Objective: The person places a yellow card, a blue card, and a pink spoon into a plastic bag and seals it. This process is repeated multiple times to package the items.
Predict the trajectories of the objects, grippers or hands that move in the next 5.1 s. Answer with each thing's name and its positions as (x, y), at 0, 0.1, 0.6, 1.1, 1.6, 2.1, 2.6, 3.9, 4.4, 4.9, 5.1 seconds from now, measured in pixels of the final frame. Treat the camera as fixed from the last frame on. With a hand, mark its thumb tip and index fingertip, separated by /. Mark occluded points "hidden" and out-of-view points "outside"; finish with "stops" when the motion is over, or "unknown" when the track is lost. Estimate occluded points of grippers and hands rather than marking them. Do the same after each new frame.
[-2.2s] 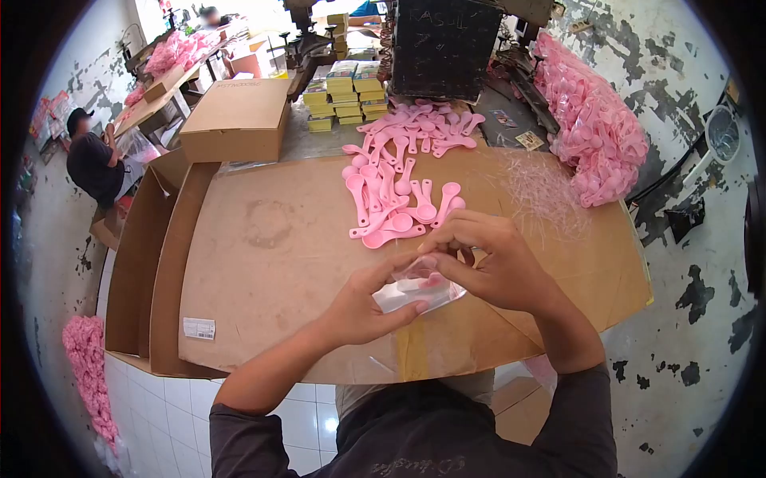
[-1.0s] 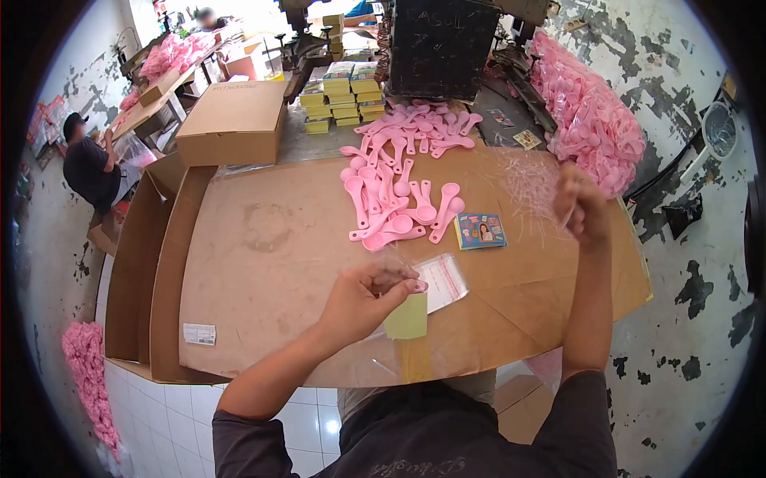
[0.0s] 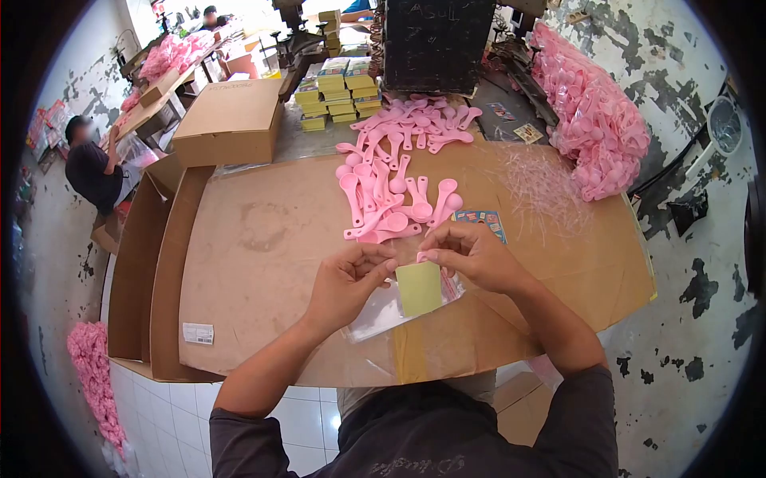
clear bag packed with card and pink spoon: (419, 286) (417, 285) (418, 284) (416, 285) (412, 282) (338, 208) hidden hidden hidden hidden hidden
clear plastic bag: hidden hidden hidden hidden hidden hidden hidden (389, 274) (395, 300) (387, 294) (387, 295)
blue picture card with yellow back: (480, 222) (480, 222) (480, 222) (480, 222) (480, 222) (480, 222) (475, 227) (453, 243) (424, 280) (386, 292) (383, 295)
left hand: (391, 266)/(392, 253) (388, 264)/(389, 253) (390, 262)/(392, 251) (385, 266)/(391, 256) (387, 261)/(388, 245) (314, 218)/(316, 208) (394, 275)/(392, 247) (401, 274)/(395, 257) (410, 290)/(409, 259) (396, 272)/(393, 246) (395, 270)/(393, 244)
right hand: (431, 257)/(424, 251) (430, 253)/(423, 252) (434, 251)/(425, 250) (444, 263)/(432, 255) (429, 272)/(420, 253) (460, 223)/(452, 212) (482, 226)/(480, 209) (460, 239)/(457, 229) (425, 271)/(418, 254) (446, 212)/(440, 209) (450, 206)/(438, 202)

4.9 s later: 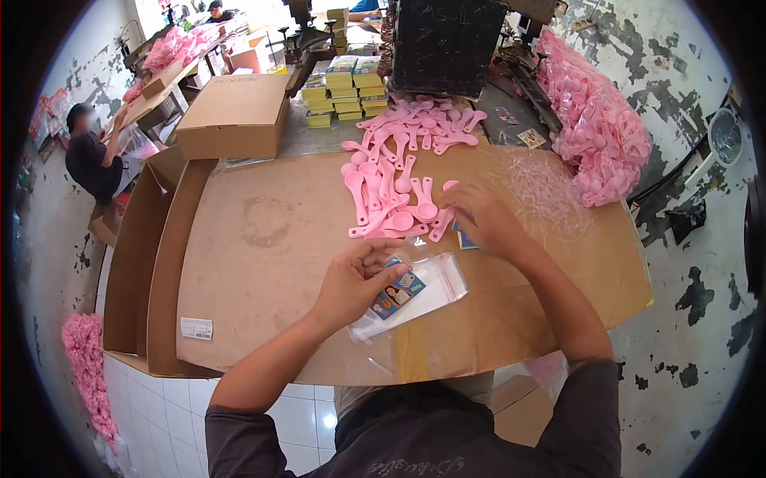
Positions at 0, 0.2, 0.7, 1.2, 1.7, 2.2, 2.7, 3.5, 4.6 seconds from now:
clear plastic bag: (393, 293) (392, 294) (399, 283) (398, 296) (402, 282) (410, 285) (408, 295) (405, 302) (408, 292)
blue picture card with yellow back: (396, 289) (392, 294) (393, 285) (400, 297) (395, 294) (401, 297) (385, 317) (403, 308) (413, 299)
pink plastic spoon: (449, 188) (442, 199) (446, 219) (410, 252) (404, 287) (404, 270) hidden hidden hidden
left hand: (402, 270)/(400, 245) (401, 269)/(400, 243) (398, 264)/(400, 243) (400, 263)/(406, 247) (391, 264)/(397, 231) (401, 275)/(406, 249) (396, 278)/(389, 226) (408, 282)/(404, 238) (399, 263)/(401, 235)
right hand: (452, 213)/(446, 210) (455, 207)/(443, 202) (449, 220)/(446, 189) (423, 245)/(424, 205) (424, 269)/(419, 265) (419, 266)/(419, 256) (418, 249)/(418, 237) (419, 257)/(421, 241) (587, 190)/(585, 174)

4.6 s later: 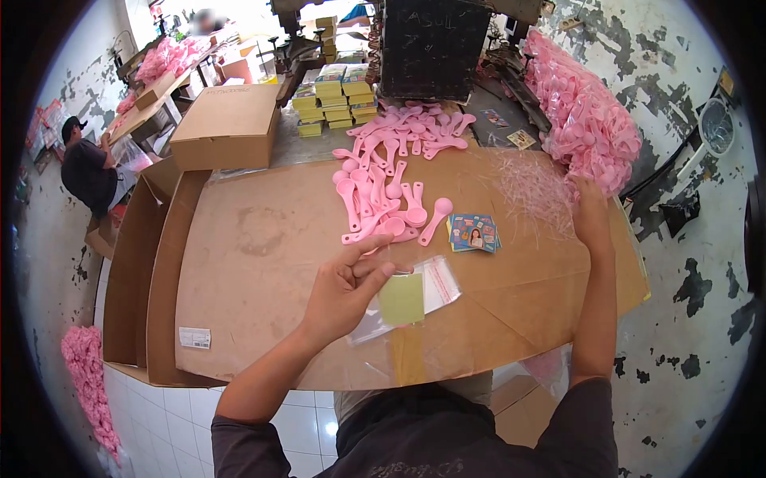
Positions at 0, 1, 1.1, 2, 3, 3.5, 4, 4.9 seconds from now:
clear plastic bag: (401, 295) (409, 280) (409, 282) (412, 287) (405, 271) (123, 239) hidden hidden
blue picture card with yellow back: (401, 300) (409, 284) (409, 287) (412, 289) (405, 272) (124, 244) hidden hidden
blue picture card with yellow back: (473, 232) (473, 232) (473, 232) (473, 232) (473, 232) (473, 232) (466, 221) (420, 282)
stack of clear plastic bags: (420, 294) (420, 294) (420, 294) (420, 294) (420, 294) (420, 294) (420, 294) (384, 304)
left hand: (390, 268)/(392, 240) (388, 262)/(394, 254) (387, 263)/(396, 254) (384, 274)/(395, 264) (391, 265)/(396, 246) (160, 222)/(178, 189) (391, 281)/(389, 266) (382, 270)/(377, 263)
right hand: (577, 188)/(575, 172) (427, 254)/(419, 249) (430, 255)/(421, 252) (434, 263)/(426, 257) (423, 270)/(410, 241) (484, 224)/(483, 208) (472, 221)/(472, 211) (427, 282)/(424, 273)

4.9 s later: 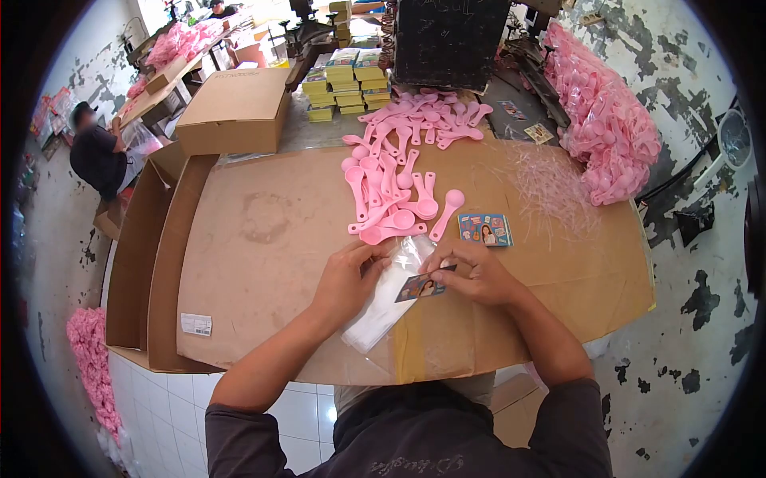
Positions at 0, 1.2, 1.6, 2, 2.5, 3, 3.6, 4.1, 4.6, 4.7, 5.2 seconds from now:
clear plastic bag: (396, 275) (396, 281) (400, 272) (393, 284) (395, 289) (391, 298) (395, 285) (390, 314) (387, 325) (386, 320) (394, 299)
blue picture card with yellow back: (425, 284) (430, 267) (411, 257) (386, 289) (391, 293) (383, 308) (398, 292) (389, 321) (383, 333) (382, 329) (392, 306)
pink plastic spoon: (446, 215) (446, 215) (446, 215) (445, 213) (444, 222) (388, 309) (411, 275) hidden hidden hidden (405, 273)
left hand: (388, 264)/(383, 256) (398, 275)/(399, 256) (398, 272)/(399, 251) (391, 267)/(395, 250) (397, 271)/(402, 251) (394, 269)/(405, 256) (402, 306)/(408, 251) (400, 286)/(399, 247) (404, 297)/(404, 253) (401, 295)/(401, 254) (397, 269)/(400, 261)
right hand: (434, 280)/(431, 270) (443, 256)/(439, 242) (439, 254)/(434, 244) (447, 237)/(439, 232) (462, 197)/(460, 171) (429, 249)/(416, 220) (429, 254)/(422, 245) (414, 257)/(408, 247) (443, 209)/(446, 199) (498, 205)/(500, 206) (566, 194)/(562, 185)

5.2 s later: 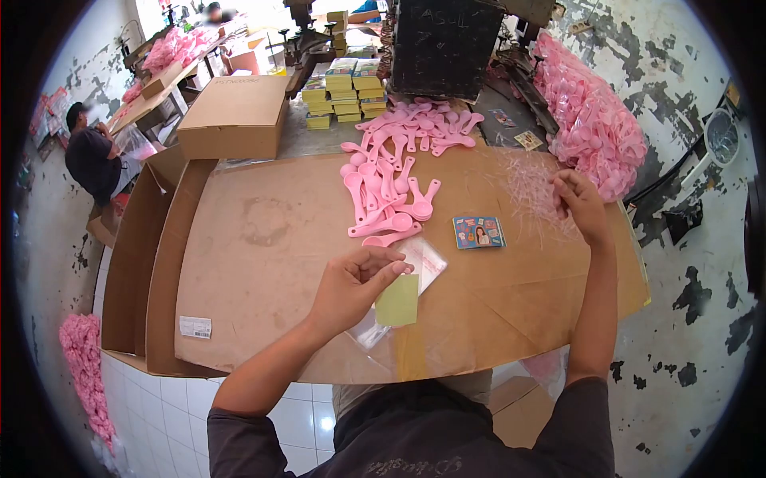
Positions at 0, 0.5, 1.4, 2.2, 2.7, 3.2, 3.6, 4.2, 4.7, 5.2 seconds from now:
clear plastic bag: (396, 295) (398, 291) (409, 277) (412, 289) (412, 289) (406, 273) (146, 203) hidden hidden hidden
blue picture card with yellow back: (396, 300) (398, 296) (410, 283) (412, 291) (412, 291) (406, 274) (146, 206) hidden hidden hidden
pink plastic spoon: (407, 270) (402, 266) (412, 252) (415, 259) (413, 257) (410, 242) hidden hidden hidden hidden
clear plastic bag: hidden hidden hidden hidden hidden hidden hidden hidden (392, 290) (370, 283)
blue picture card with yellow back: (478, 232) (478, 232) (478, 232) (478, 232) (478, 232) (478, 232) (478, 232) (482, 225) (434, 278) (435, 252)
left hand: (399, 266)/(401, 260) (398, 266)/(401, 254) (389, 264)/(396, 253) (385, 271)/(396, 263) (392, 271)/(395, 261) (390, 268)/(394, 250) (189, 211)/(202, 179) (393, 267)/(388, 257) (393, 264)/(392, 255) (375, 245)/(374, 233)
right hand: (555, 196)/(551, 187) (563, 180)/(543, 198) (429, 255)/(420, 248) (437, 260)/(427, 256) (430, 265)/(421, 252) (426, 273)/(413, 249) (489, 224)/(487, 207) (493, 222)/(495, 211) (441, 285)/(438, 278) (446, 260)/(438, 245)

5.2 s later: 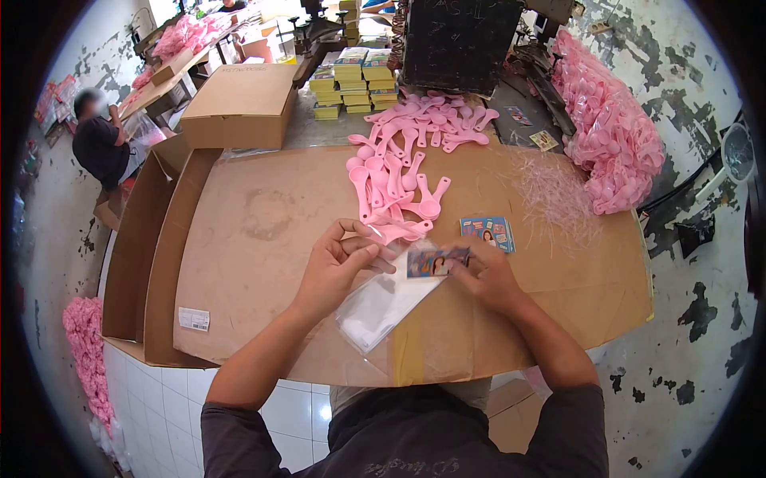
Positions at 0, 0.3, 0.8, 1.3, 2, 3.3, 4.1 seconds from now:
clear plastic bag: (369, 287) (384, 286) (395, 299) (383, 281) (387, 298) (392, 295) (389, 307)
blue picture card with yellow back: (438, 262) (454, 235) (411, 291) (379, 281) (384, 302) hidden (378, 327)
pink plastic spoon: (400, 232) (400, 232) (400, 232) (387, 228) (420, 253) (404, 294) (388, 292)
left hand: (376, 247)/(376, 234) (395, 264)/(387, 238) (406, 285)/(408, 251) (383, 257)/(383, 229) (392, 268)/(402, 247) (379, 271)/(393, 235) (395, 275)/(405, 251)
right hand: (451, 265)/(443, 249) (469, 242)/(473, 212) (430, 276)/(427, 262) (406, 242)/(400, 225) (443, 244)/(441, 238) (429, 270)/(420, 265) (413, 252)/(408, 239)

